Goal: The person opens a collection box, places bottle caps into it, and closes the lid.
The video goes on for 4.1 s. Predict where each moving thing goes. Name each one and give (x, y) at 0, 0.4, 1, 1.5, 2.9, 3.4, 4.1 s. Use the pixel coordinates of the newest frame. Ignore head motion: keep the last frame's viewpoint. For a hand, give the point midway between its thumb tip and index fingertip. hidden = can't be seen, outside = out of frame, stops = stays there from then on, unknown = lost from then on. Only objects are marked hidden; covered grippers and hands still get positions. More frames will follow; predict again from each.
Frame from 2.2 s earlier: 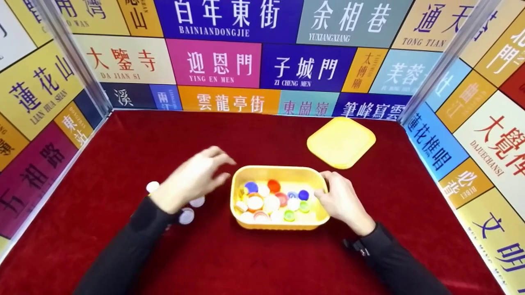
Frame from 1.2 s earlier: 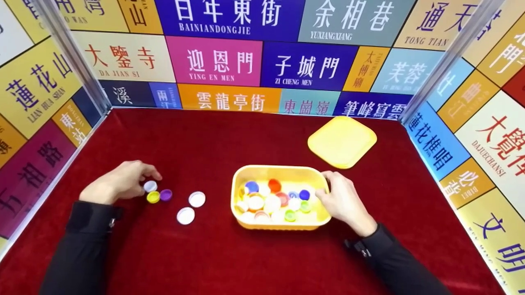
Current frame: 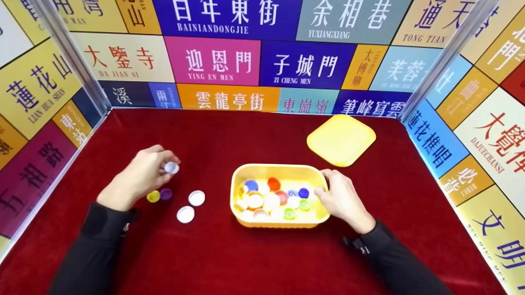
small white bottle cap: (171, 167) (203, 171) (262, 179) hidden hidden hidden hidden
white bottle cap: (197, 197) (197, 197) (197, 197) (197, 197) (197, 197) (198, 195) (212, 181)
left hand: (182, 166) (212, 166) (271, 178) (279, 184) (221, 173) (210, 193) (223, 178)

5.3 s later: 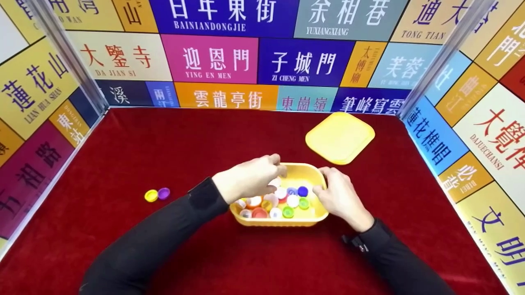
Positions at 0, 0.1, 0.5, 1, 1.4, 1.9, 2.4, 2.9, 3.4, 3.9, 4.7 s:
yellow bottle cap: (151, 195) (151, 195) (151, 195) (151, 195) (151, 195) (151, 195) (149, 194) (150, 193) (178, 172) (235, 173) (254, 180)
left hand: (285, 180) (285, 181) (282, 180) (257, 171) (203, 166) (164, 185) (161, 191) (160, 190) (188, 170) (245, 173) (259, 180)

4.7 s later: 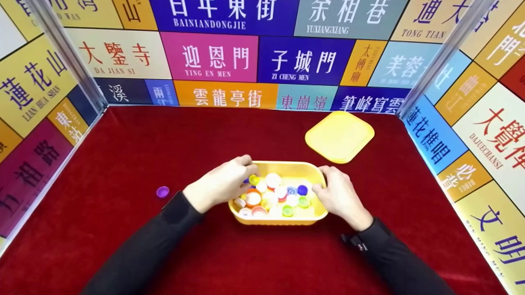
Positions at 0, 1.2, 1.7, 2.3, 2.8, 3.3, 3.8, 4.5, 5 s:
purple bottle cap: (162, 192) (162, 192) (162, 192) (162, 192) (164, 190) (204, 172) (245, 174) (247, 179) (243, 179)
left hand: (259, 179) (219, 166) (188, 184) (174, 189) (177, 186) (217, 169) (254, 174) (257, 177) (249, 177)

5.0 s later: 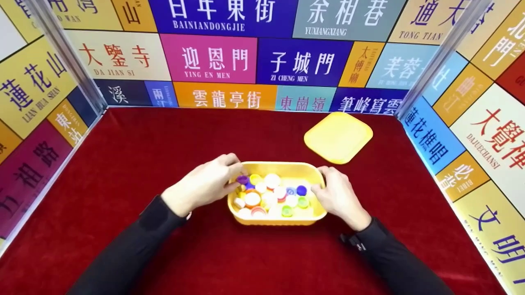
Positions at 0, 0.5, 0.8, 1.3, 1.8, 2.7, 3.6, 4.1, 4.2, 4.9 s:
white bottle cap: (182, 213) (182, 213) (182, 213) (182, 212) (181, 214) (216, 175) (287, 179) (292, 181) stops
left hand: (248, 178) (226, 172) (212, 181) (197, 209) (191, 213) (225, 173) (295, 177) (297, 178) (296, 178) (279, 168)

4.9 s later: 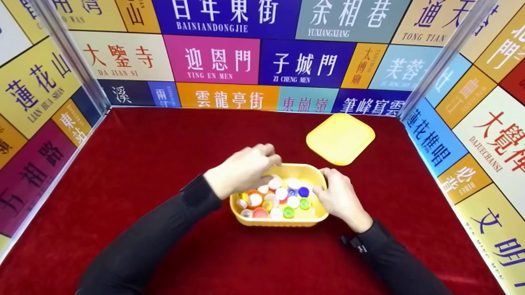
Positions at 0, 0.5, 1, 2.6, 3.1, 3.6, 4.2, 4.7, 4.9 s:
purple bottle cap: (245, 180) (245, 180) (245, 180) (236, 169) (233, 169) (247, 172) stops
yellow plastic box: (279, 195) (279, 195) (279, 195) (257, 183) (252, 184) (253, 183) (267, 188) stops
left hand: (281, 170) (245, 163) (244, 182) (224, 171) (218, 173) (219, 171) (231, 176) stops
right hand: (322, 176) (321, 176) (321, 176) (305, 173) (301, 169) (302, 168) (311, 175) stops

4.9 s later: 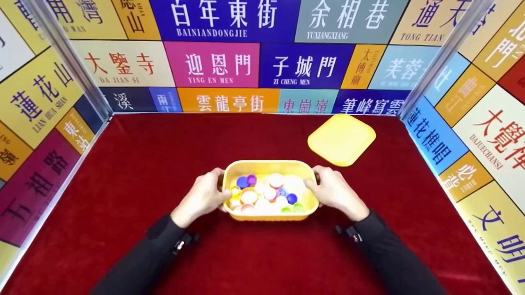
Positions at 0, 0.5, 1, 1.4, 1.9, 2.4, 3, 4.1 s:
yellow plastic lid: (341, 140) (341, 140) (341, 140) (341, 140) (340, 139) (341, 136) (338, 128) (296, 131)
left hand: (234, 180) (235, 181) (234, 180) (235, 181) (235, 181) (233, 181) (235, 180) (230, 161)
right hand: (311, 175) (332, 146) (357, 136) (356, 138) (356, 142) (353, 142) (357, 130) (328, 137)

